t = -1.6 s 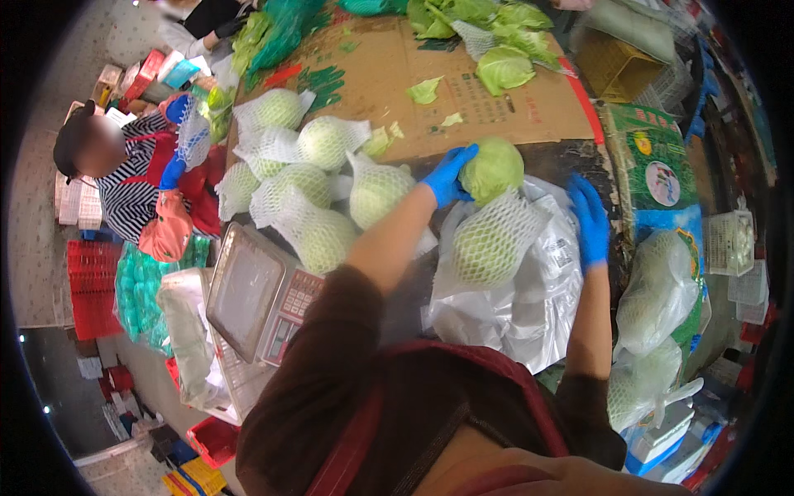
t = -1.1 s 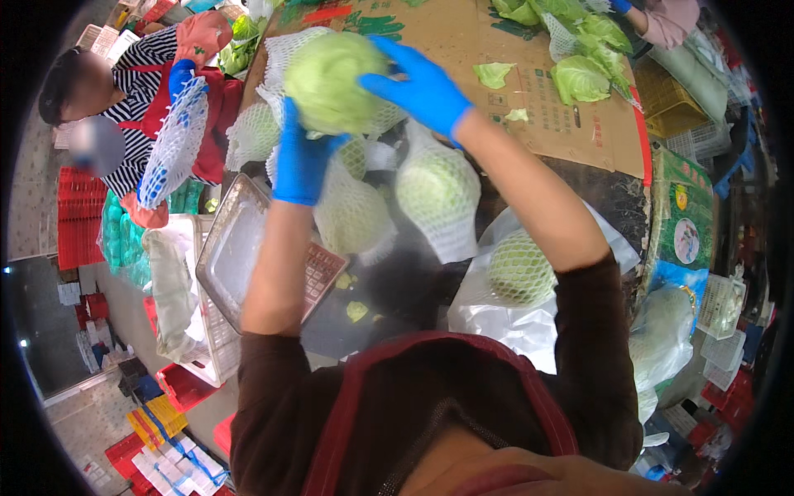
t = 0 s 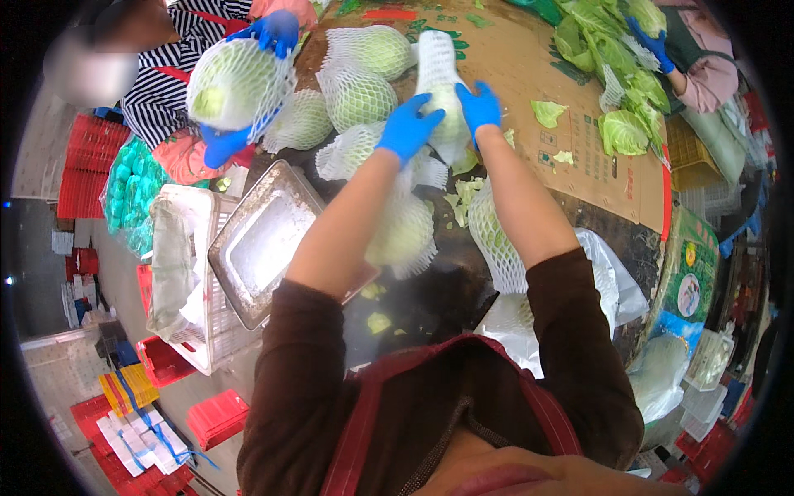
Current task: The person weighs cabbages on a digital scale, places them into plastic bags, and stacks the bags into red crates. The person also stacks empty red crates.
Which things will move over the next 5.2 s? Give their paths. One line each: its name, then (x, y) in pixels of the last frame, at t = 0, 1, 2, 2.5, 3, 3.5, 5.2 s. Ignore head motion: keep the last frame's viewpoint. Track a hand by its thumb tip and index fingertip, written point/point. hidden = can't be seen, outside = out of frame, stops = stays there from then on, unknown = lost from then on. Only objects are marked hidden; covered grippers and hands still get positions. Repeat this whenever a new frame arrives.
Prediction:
cabbage in white foam net: (378, 52) (377, 42) (247, 318) (230, 314) (240, 283) stops
green cabbage: (645, 17) (645, 17) (645, 17) (645, 17) (645, 17) (645, 17) (402, 188)
left hand: (441, 116)/(427, 100) (359, 28)/(332, 33) (247, 327)/(224, 291) (223, 326)/(206, 300) (195, 327)/(179, 316) (210, 345)/(201, 335) (386, 263)/(345, 155)
right hand: (457, 82)/(478, 73) (407, 38)/(411, 47) (299, 331)/(293, 269) (248, 325)/(247, 282) (360, 317)/(354, 306) (434, 324)/(425, 319) (476, 215)/(486, 169)

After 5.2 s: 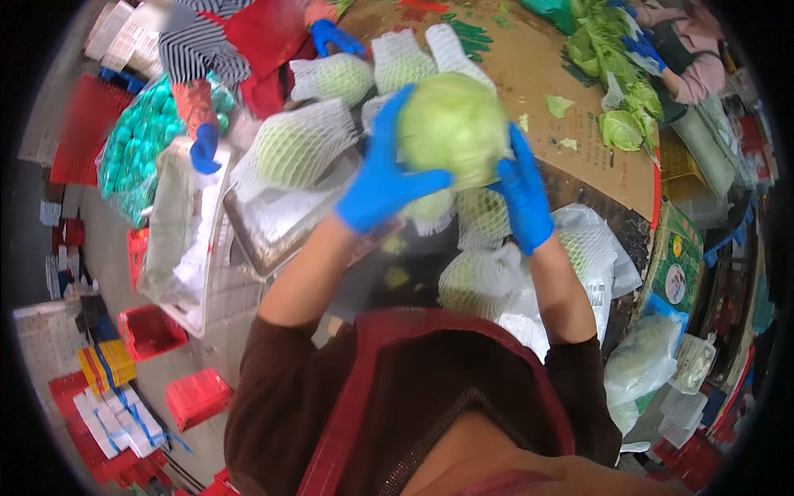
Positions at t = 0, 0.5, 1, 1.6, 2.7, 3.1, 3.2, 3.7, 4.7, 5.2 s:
cabbage in white foam net: (478, 283) (478, 283) (480, 272) (563, 204) (551, 187) stops
green cabbage: (453, 130) (267, 224) stops
white foam net sleeve: hidden hidden hidden hidden (197, 289) (138, 303) (149, 344) (316, 459) (370, 480) (226, 369)
left hand: (446, 179)/(410, 95) (267, 240)/(243, 216) (429, 297)/(425, 271) (469, 292)/(477, 265) (206, 284)/(207, 283) (147, 302)/(150, 298) (199, 311)/(192, 297) (322, 284)/(324, 268) (376, 365)/(408, 335) (296, 304)/(285, 275)
right hand: (515, 156)/(518, 128) (289, 237)/(295, 205) (501, 268)/(519, 247) (593, 212)/(574, 188) (521, 234)/(516, 223) (434, 249)/(424, 235) (353, 277)/(341, 249) (394, 333)/(381, 295) (442, 312)/(407, 289) (351, 291)/(337, 266)

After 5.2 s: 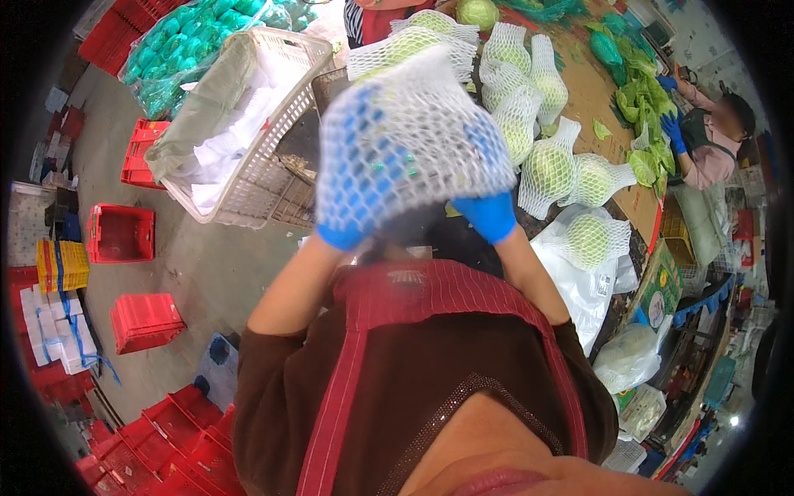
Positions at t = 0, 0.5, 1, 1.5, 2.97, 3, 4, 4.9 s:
green cabbage: (381, 104) (381, 104) (362, 94) (347, 113) (355, 95) stops
white foam net sleeve: (409, 143) (367, 93) (366, 106) (344, 114) (350, 97) stops
translucent plastic bag: hidden hidden hidden (572, 279) (626, 209) (624, 204) (490, 200) (456, 242)
left hand: (392, 179)/(396, 146) (327, 100)/(334, 92) (318, 115)/(321, 115) (307, 90)/(318, 85) (573, 236)/(575, 228) (571, 227)/(571, 219) (490, 236)/(491, 221) (418, 229)/(428, 229)
right hand: (446, 187)/(449, 156) (408, 82)/(402, 90) (393, 75)/(390, 90) (367, 105)/(372, 102) (648, 259)/(649, 255) (646, 255)/(647, 251) (504, 235)/(500, 224) (521, 197)/(523, 181)

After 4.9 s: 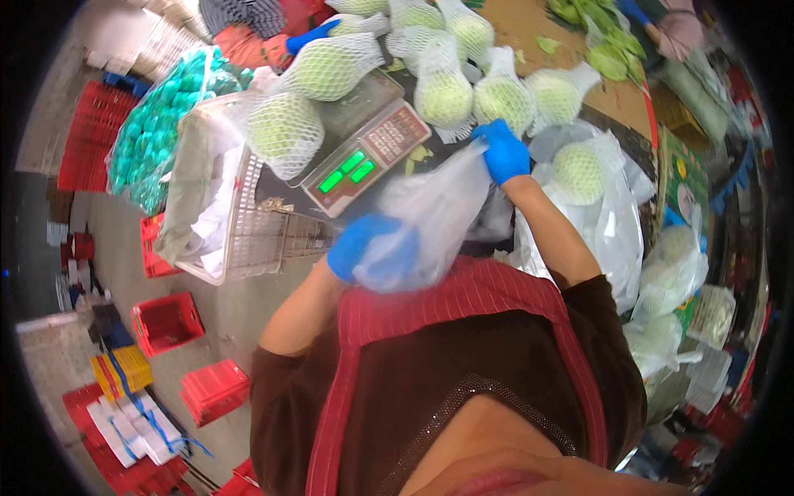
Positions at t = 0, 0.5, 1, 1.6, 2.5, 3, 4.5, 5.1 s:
green cabbage: (326, 68) (326, 68) (326, 68) (375, 107) (443, 164) (476, 195) hidden (660, 418)
green cabbage: (283, 129) (283, 129) (283, 129) (303, 148) (452, 210) (407, 206) hidden (623, 454)
white foam net sleeve: (283, 131) (283, 131) (283, 131) (305, 152) (445, 212) hidden hidden hidden
translucent plastic bag: (428, 217) (365, 134) (309, 99) (339, 138) (453, 201) (442, 188) (527, 244) (642, 424)
left hand: (376, 220)/(391, 216) (250, 233)/(287, 204) (232, 144)/(276, 153) (245, 159)/(283, 152) (347, 189)/(391, 163) (366, 109)/(361, 111) (533, 124)/(552, 98) (566, 166)/(571, 168)
right hand: (482, 146)/(478, 129) (449, 81)/(426, 72) (334, 14)/(346, 4) (391, 53)/(380, 58) (507, 153)/(454, 124) (467, 235)/(460, 230) (536, 217)/(544, 202) (672, 440)/(676, 440)

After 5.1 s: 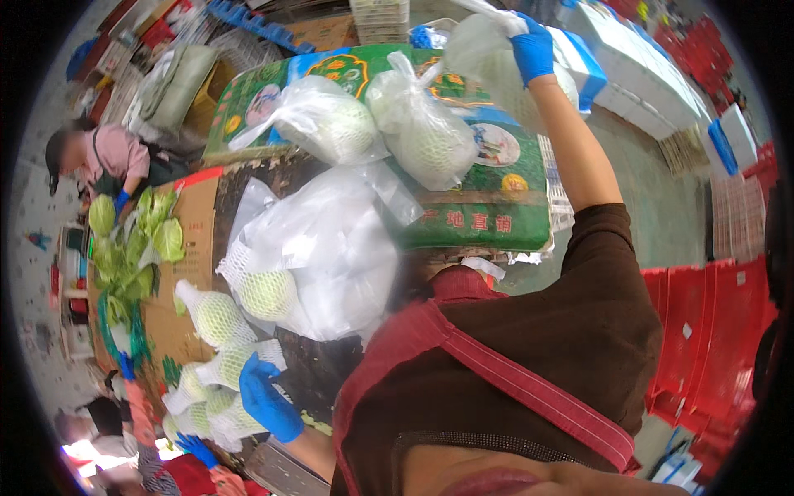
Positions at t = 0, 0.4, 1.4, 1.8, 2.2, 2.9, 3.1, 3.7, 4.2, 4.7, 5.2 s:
translucent plastic bag: (502, 68) (449, 77) (352, 262) stops
translucent plastic bag: (335, 248) (335, 248) (179, 364) (298, 372) (306, 388) (298, 389) (301, 389) (310, 398) (314, 384) (311, 423) (291, 427)
left hand: (252, 374)/(253, 357) (271, 391)/(273, 377) (312, 456)/(310, 443) (322, 443)/(322, 431) (313, 434)/(306, 423) (312, 411)/(307, 399) (321, 412)/(318, 402) (347, 409)/(341, 400) (355, 414)/(350, 404) outside outside
right hand: (506, 22)/(503, 13) (445, 79)/(445, 74) (170, 355)/(169, 365) (328, 396)/(339, 391) (354, 398)/(352, 394) (322, 373)/(330, 371) (316, 373)/(328, 375) (313, 370)/(323, 374) (312, 370)/(323, 373) (297, 408)/(313, 409) (281, 488)/(282, 482)

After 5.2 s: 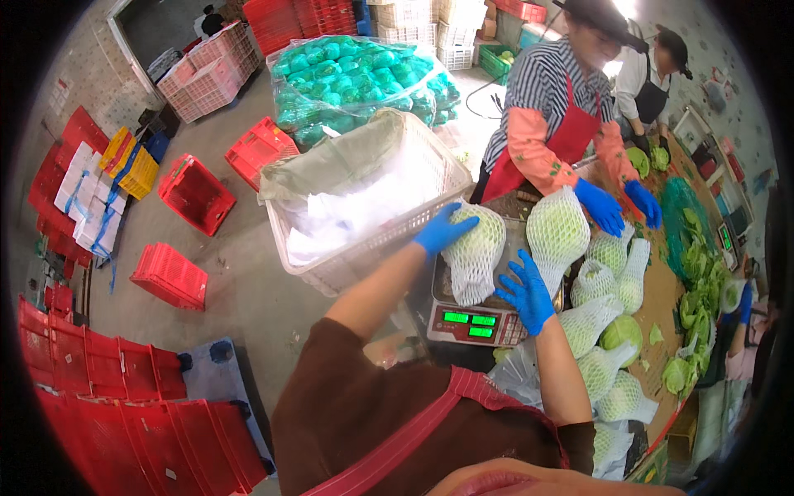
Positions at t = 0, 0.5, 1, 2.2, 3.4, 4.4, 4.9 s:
cabbage in white foam net: (474, 241) (543, 365) (639, 452) (630, 422) stops
green cabbage: (622, 339) (622, 339) (622, 339) (622, 301) (500, 256) stops
left hand: (477, 221)/(460, 205) (519, 327)/(531, 335) (523, 347)/(525, 350) (609, 304)/(604, 264) (358, 271)/(357, 260) (325, 235)/(329, 235) (382, 191)/(384, 164)
right hand: (528, 264)/(521, 254) (582, 353)/(567, 336) (646, 473)/(647, 457) (627, 341)/(650, 317) (542, 394)/(550, 381) (463, 361)/(461, 350) (455, 320)/(454, 300)

